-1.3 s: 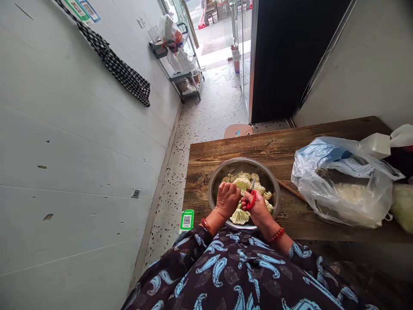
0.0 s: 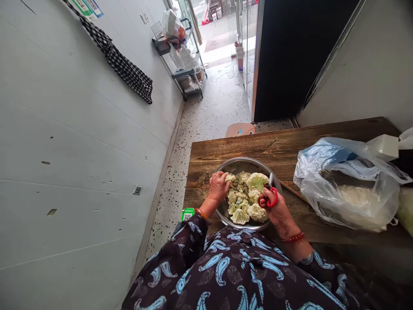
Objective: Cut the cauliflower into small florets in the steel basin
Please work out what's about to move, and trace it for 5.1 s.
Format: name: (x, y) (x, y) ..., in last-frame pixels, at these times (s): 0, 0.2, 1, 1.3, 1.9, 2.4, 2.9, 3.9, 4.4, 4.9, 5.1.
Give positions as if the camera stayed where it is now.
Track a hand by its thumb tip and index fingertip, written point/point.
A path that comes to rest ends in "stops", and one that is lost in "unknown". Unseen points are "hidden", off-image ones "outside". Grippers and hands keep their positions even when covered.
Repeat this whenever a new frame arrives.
red-handled scissors: (270, 194) (261, 194) (246, 206) (242, 208) (234, 209) (253, 193) (227, 186) (218, 180) (172, 183) (175, 180) (179, 181)
fan-shaped cauliflower floret: hidden hidden (218, 186) (219, 187) (221, 192) (211, 196) (197, 205) (184, 200) (162, 215) (156, 209) (154, 202)
cauliflower stem stub: hidden hidden (226, 179) (229, 182) (232, 189) hidden hidden hidden (166, 188) (179, 198) (181, 200)
left hand: (230, 183)/(229, 176) (242, 197)/(243, 174) (222, 187)/(220, 182) (224, 189)/(220, 184) (228, 198)/(222, 188) (212, 194)/(212, 188) (195, 208)/(198, 195) (184, 203)/(187, 194) (161, 215)/(165, 210) (155, 210)/(159, 204) (153, 203)/(156, 199)
right hand: (261, 190)/(263, 191) (253, 191)/(254, 190) (240, 208)/(239, 197) (237, 210)/(235, 199) (229, 211)/(228, 207) (244, 194)/(246, 185) (229, 188)/(226, 180) (209, 182)/(216, 176) (165, 186)/(171, 176) (168, 181)/(175, 175) (170, 183)/(179, 176)

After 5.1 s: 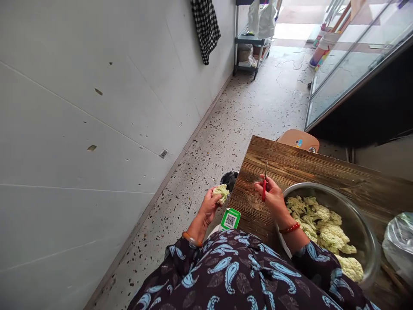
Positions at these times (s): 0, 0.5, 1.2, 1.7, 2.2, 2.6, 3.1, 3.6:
red-handled scissors: (265, 184) (266, 204) (232, 226) (159, 197) (164, 185) (178, 169) (184, 173) (188, 179)
fan-shaped cauliflower floret: (221, 193) (212, 193) (211, 225) (141, 196) (147, 190) (166, 174) (179, 176) (184, 181)
left hand: (223, 195)/(220, 188) (214, 198)/(213, 189) (219, 232)/(207, 212) (142, 201)/(144, 187) (146, 182)/(155, 185) (166, 168)/(173, 170) (181, 171)/(183, 173) (183, 177)/(186, 180)
right hand: (256, 184)/(259, 176) (256, 203)/(259, 194) (222, 234)/(224, 211) (148, 201)/(157, 186) (164, 189)/(163, 183) (173, 177)/(171, 169) (194, 178)/(193, 178) (200, 183)/(200, 181)

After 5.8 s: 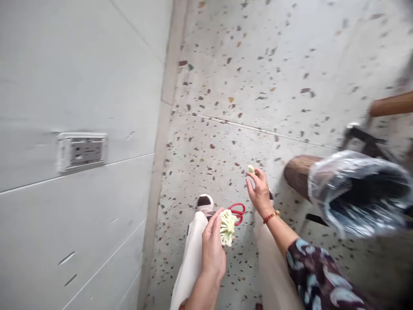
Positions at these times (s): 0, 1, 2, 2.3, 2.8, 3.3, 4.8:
right hand: (250, 180)/(248, 174) (410, 294)/(374, 253) unknown

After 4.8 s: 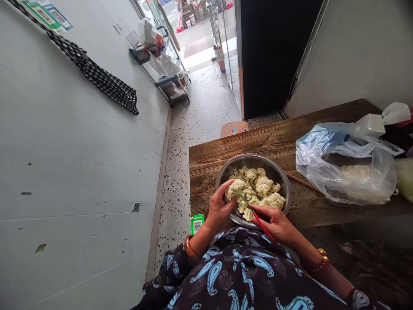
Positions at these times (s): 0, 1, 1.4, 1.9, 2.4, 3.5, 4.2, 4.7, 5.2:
red-handled scissors: (256, 216) (255, 206) (264, 194) (254, 190) (267, 184) (250, 196) (249, 206) (253, 206) (256, 204)
fan-shaped cauliflower floret: (236, 189) (238, 180) (238, 184) (242, 189) (236, 190) (230, 182) (227, 183) (230, 183) (233, 183)
left hand: (237, 197)/(234, 181) (240, 184)/(237, 175) (240, 185)/(239, 182) (245, 194)/(245, 187) (235, 189)/(238, 182) (231, 183)/(228, 175) (231, 186)/(225, 179) (233, 186)/(227, 179) (237, 187)/(231, 180)
right hand: (250, 219)/(246, 206) (250, 207)/(245, 201) (254, 197)/(256, 186) (251, 191)/(249, 181) (258, 185)/(259, 179) (245, 196)/(241, 190) (247, 200)/(238, 206) (252, 199)/(241, 207) (256, 197)/(245, 207)

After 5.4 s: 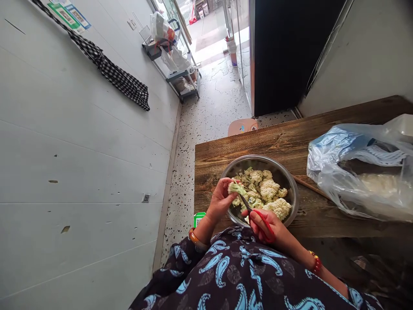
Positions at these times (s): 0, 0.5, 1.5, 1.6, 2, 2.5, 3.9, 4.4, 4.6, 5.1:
red-handled scissors: (254, 214) (258, 198) (273, 192) (270, 192) (272, 189) (280, 199) (263, 192) (257, 211) (256, 210) (256, 214)
fan-shaped cauliflower floret: (236, 189) (241, 192) (223, 189) (225, 192) (229, 192) hidden hidden hidden hidden hidden
left hand: (239, 193)/(233, 184) (243, 195)/(240, 180) (225, 184)/(224, 186) (228, 187)/(226, 189) (229, 193)/(231, 188) (245, 197)/(242, 196) (245, 197)/(245, 188) (239, 192)/(239, 193) (242, 195)/(242, 195) (243, 197)/(241, 199)
right hand: (250, 211)/(243, 218) (252, 200)/(253, 185) (264, 193)/(268, 182) (261, 192)/(266, 182) (263, 190)/(267, 182) (270, 198)/(275, 191) (251, 195)/(256, 181) (249, 214)/(249, 199) (247, 210)/(247, 196) (249, 213)/(246, 210)

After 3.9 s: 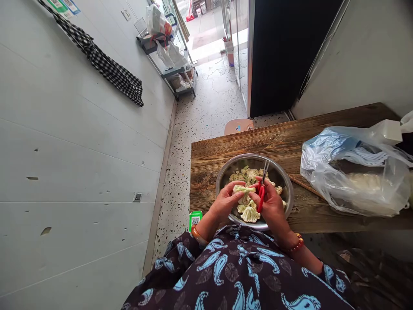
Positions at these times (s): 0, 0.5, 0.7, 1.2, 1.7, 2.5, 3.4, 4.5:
red-handled scissors: (262, 189) (255, 208) (254, 207) (254, 210) (255, 209) (265, 208) hidden (262, 193)
long-stemmed cauliflower floret: (243, 189) (239, 192) (238, 191) (237, 195) (239, 197) (235, 183) (237, 184) (248, 191)
left hand: (245, 193)/(244, 185) (238, 189)/(238, 190) (242, 192)/(241, 192) (242, 194)/(239, 196) (246, 195)/(242, 198) (238, 186)/(235, 180) (239, 189)/(239, 180) (248, 191)/(247, 190)
right hand: (250, 191)/(256, 178) (248, 210)/(247, 196) (246, 207)/(245, 193) (248, 210)/(244, 207) (247, 207)/(246, 212) (260, 211)/(257, 200) unknown

